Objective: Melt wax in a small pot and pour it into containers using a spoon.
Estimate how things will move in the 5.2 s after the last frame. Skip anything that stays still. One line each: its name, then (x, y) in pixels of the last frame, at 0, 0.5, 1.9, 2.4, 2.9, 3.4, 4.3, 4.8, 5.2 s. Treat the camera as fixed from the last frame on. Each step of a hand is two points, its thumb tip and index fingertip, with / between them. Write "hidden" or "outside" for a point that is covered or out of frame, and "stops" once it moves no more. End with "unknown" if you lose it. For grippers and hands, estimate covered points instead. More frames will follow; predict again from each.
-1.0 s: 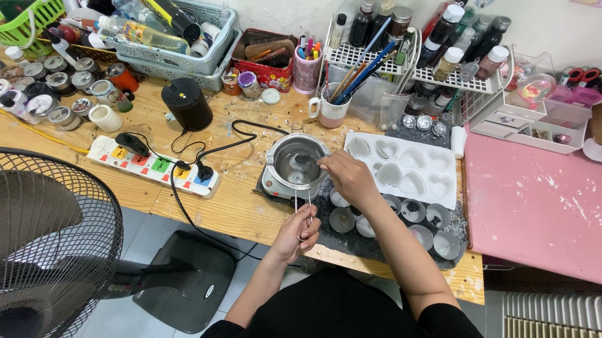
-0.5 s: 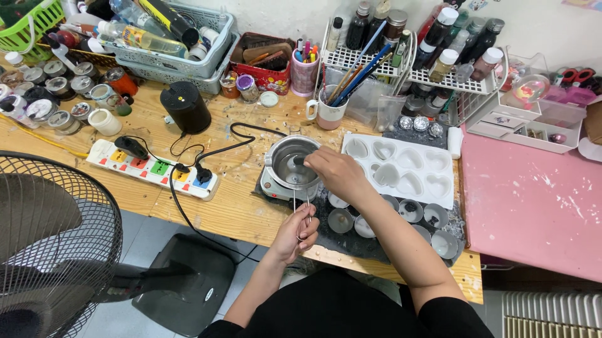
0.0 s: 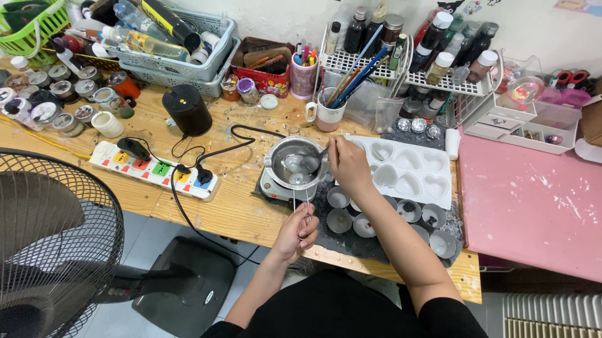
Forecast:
small metal spoon: (314, 161) (301, 162) (294, 166) (303, 173) (290, 167) (297, 171) (300, 174) (291, 167) (293, 170)
right hand: (329, 143)/(334, 147) (309, 165)/(313, 164) (305, 173)/(304, 168) (307, 171)/(309, 169) (298, 175)/(299, 170) (304, 173)/(305, 170) stops

